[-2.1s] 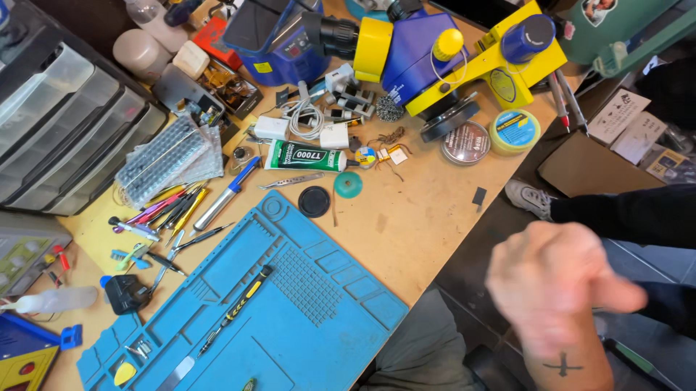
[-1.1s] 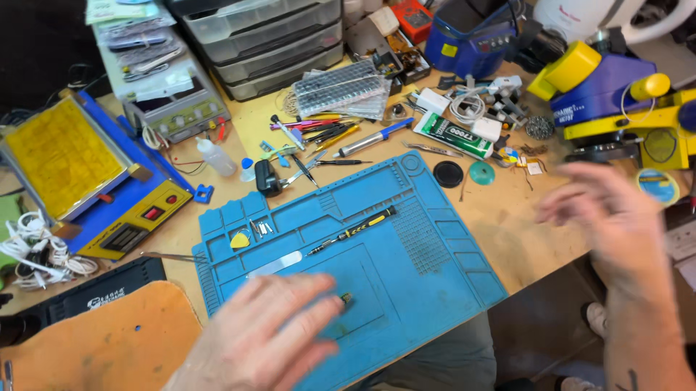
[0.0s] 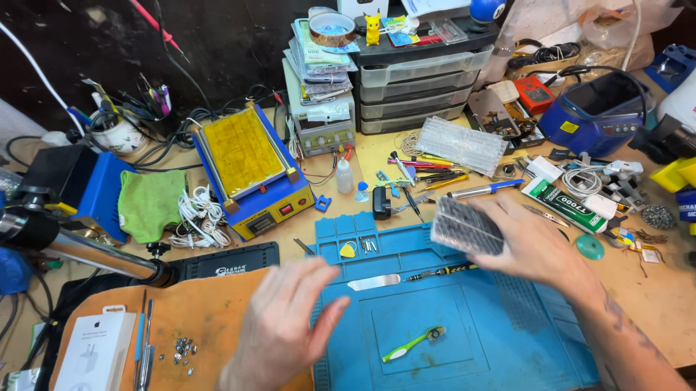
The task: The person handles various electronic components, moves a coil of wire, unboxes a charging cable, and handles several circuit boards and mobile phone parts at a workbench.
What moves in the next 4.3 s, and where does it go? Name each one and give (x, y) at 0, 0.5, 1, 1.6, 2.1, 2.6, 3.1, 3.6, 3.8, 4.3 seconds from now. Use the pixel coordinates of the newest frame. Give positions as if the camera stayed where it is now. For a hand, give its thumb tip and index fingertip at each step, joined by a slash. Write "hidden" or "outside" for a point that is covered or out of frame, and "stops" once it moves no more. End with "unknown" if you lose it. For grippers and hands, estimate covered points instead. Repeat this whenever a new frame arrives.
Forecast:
dark bubble-wrapped part with rubber band: (468, 227) (529, 271) (531, 273) (562, 289) stops
roll of tape: (332, 28) (338, 16) (320, 27) (453, 281) (360, 288) stops
folded banknotes: (339, 48) (350, 30) (333, 31) (463, 307) (437, 326) (466, 313) (445, 327) (410, 294) (429, 278) (434, 235)
left hand: (347, 299)/(336, 274) (366, 46)/(338, 25) (319, 52)/(312, 54) (447, 312)/(435, 305) (430, 357)/(420, 294) (444, 325)/(443, 324) (450, 333)/(460, 329) (401, 296)/(402, 286) (418, 282)/(422, 274) (437, 247)/(423, 237)
right hand: (472, 262)/(470, 208) (527, 305)/(552, 263) (528, 305)/(549, 270) (476, 327)/(484, 287) (462, 333)/(475, 336) (468, 323)/(471, 322) (459, 332)/(455, 326) (456, 311)/(433, 265) (442, 281)/(430, 258) (464, 237)/(460, 264)

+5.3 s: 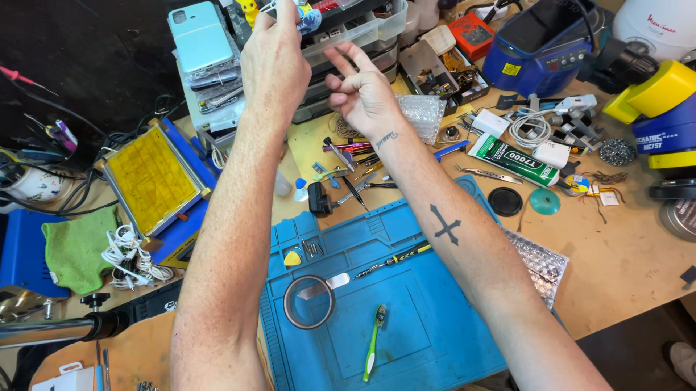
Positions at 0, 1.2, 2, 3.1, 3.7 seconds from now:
folded banknotes: (307, 17) (321, 38) hidden hidden hidden
translucent plastic drawer with compartments: (353, 38) (356, 40) (395, 34) (331, 42) (331, 42)
left hand: (290, 53)/(293, 28) (307, 86)/(298, 52) (355, 37)/(358, 35) outside outside

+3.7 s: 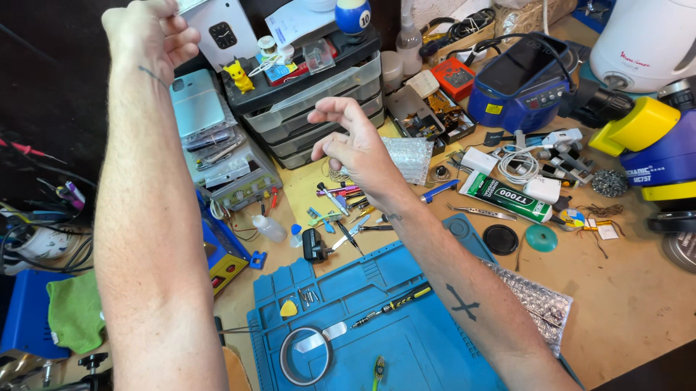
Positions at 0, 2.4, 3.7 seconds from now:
white smartwatch box: (221, 30) hidden (226, 47)
right hand: (332, 156)/(317, 116) (323, 164)/(308, 167) (290, 259)/(270, 274)

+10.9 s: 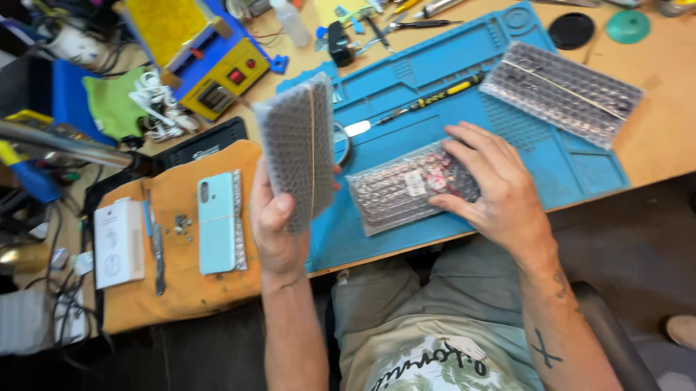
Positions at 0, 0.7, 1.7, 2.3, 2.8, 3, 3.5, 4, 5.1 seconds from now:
bubble-wrapped lavender phone with rubber band: (299, 150) (316, 237) (183, 221) (224, 213) (249, 197) (195, 225) (211, 221) stops
phone frame in red-marked bubble wrap: (413, 187) (409, 187) (409, 187) (409, 187) (409, 187) (409, 187) (409, 187) (409, 187) (410, 242)
left hand: (292, 202)/(294, 146) (303, 251)/(360, 248) (203, 224)/(173, 204) (242, 222)/(236, 214) (261, 227)/(221, 210) (222, 239)/(192, 231) (231, 233)/(209, 221) (312, 226)/(279, 201) (393, 262)/(379, 225)
right hand: (430, 206)/(447, 149) (370, 288)/(355, 264) (385, 385)/(369, 388) unknown

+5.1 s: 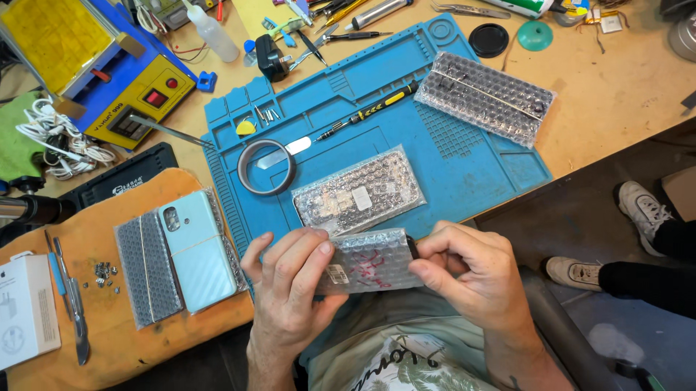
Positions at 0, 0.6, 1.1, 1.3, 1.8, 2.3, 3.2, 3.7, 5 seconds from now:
phone frame in red-marked bubble wrap: (364, 262) (311, 285) (232, 287) (241, 279) (244, 268) (247, 279) (321, 197) (328, 225) (328, 225)
left hand: (350, 287)/(330, 250) (282, 254)/(245, 262) (158, 353)/(152, 243) (156, 378)/(137, 232) (144, 319)/(131, 261) (210, 319)/(241, 247) (356, 236)/(316, 194) (62, 356)/outside (557, 178)/(685, 127)
right hand: (411, 266)/(427, 272) (392, 320)/(393, 324) (355, 278)/(343, 239) (356, 260)/(326, 240) (371, 246)/(337, 218) (349, 248)/(316, 211) (371, 170)/(359, 132) (348, 128)/(326, 90) outside

